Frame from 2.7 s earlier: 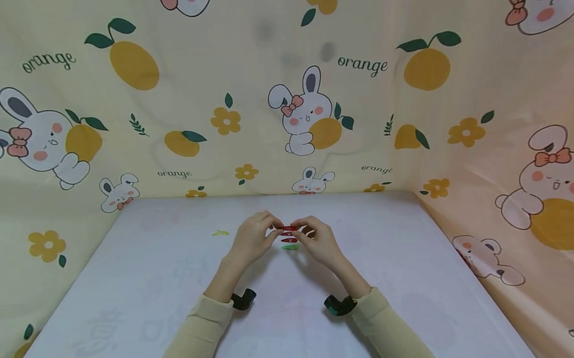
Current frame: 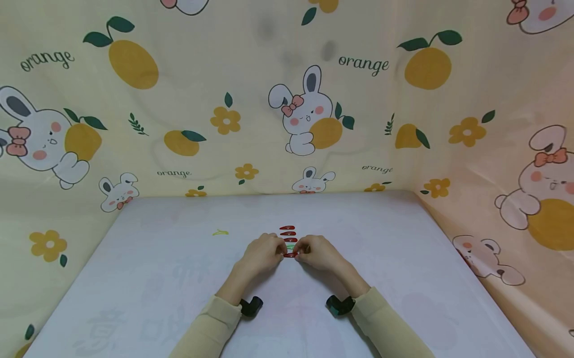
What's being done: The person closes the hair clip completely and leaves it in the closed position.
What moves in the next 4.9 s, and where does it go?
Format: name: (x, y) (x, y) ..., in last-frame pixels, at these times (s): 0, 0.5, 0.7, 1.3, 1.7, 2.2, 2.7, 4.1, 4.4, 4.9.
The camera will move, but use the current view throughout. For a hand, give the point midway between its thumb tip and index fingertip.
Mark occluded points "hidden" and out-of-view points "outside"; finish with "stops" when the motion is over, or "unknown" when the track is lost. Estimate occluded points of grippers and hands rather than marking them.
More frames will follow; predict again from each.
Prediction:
yellow hair clip: (221, 233) (221, 233) (221, 233) (221, 233) (221, 233) (221, 233) (221, 232) (223, 217) (225, 215) (234, 210)
left hand: (289, 255) (288, 250) (286, 240) (265, 218) (247, 215) (224, 218) (221, 231) (222, 219) (224, 217) (234, 212)
right hand: (301, 255) (300, 252) (299, 244) (288, 226) (272, 220) (260, 218) (248, 219) (234, 217) (235, 214) (244, 208)

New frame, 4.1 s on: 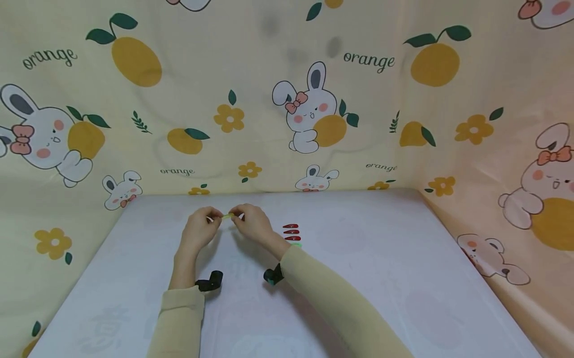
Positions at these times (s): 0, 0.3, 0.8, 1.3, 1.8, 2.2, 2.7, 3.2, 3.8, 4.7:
yellow hair clip: (227, 216) (228, 214) (238, 208) (257, 204) (273, 205) (286, 212) (295, 220) (298, 226) (298, 231) (300, 230)
left hand: (225, 218) (227, 216) (238, 211) (256, 207) (271, 205) (286, 212) (295, 222) (298, 227) stops
right hand: (237, 216) (238, 212) (248, 206) (265, 202) (283, 205) (295, 212) (305, 220) (309, 226) (307, 231) (309, 231)

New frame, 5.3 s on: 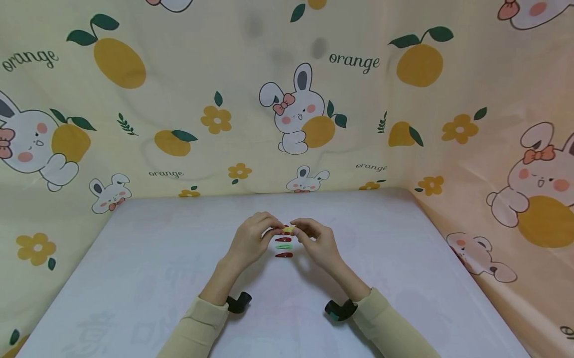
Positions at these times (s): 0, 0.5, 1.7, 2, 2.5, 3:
yellow hair clip: (288, 230) (289, 228) (287, 243) (286, 251) (287, 258) (286, 259)
left hand: (288, 230) (286, 229) (284, 246) (283, 253) (285, 258) (285, 260)
right hand: (298, 227) (297, 228) (296, 244) (295, 252) (295, 259) (294, 260)

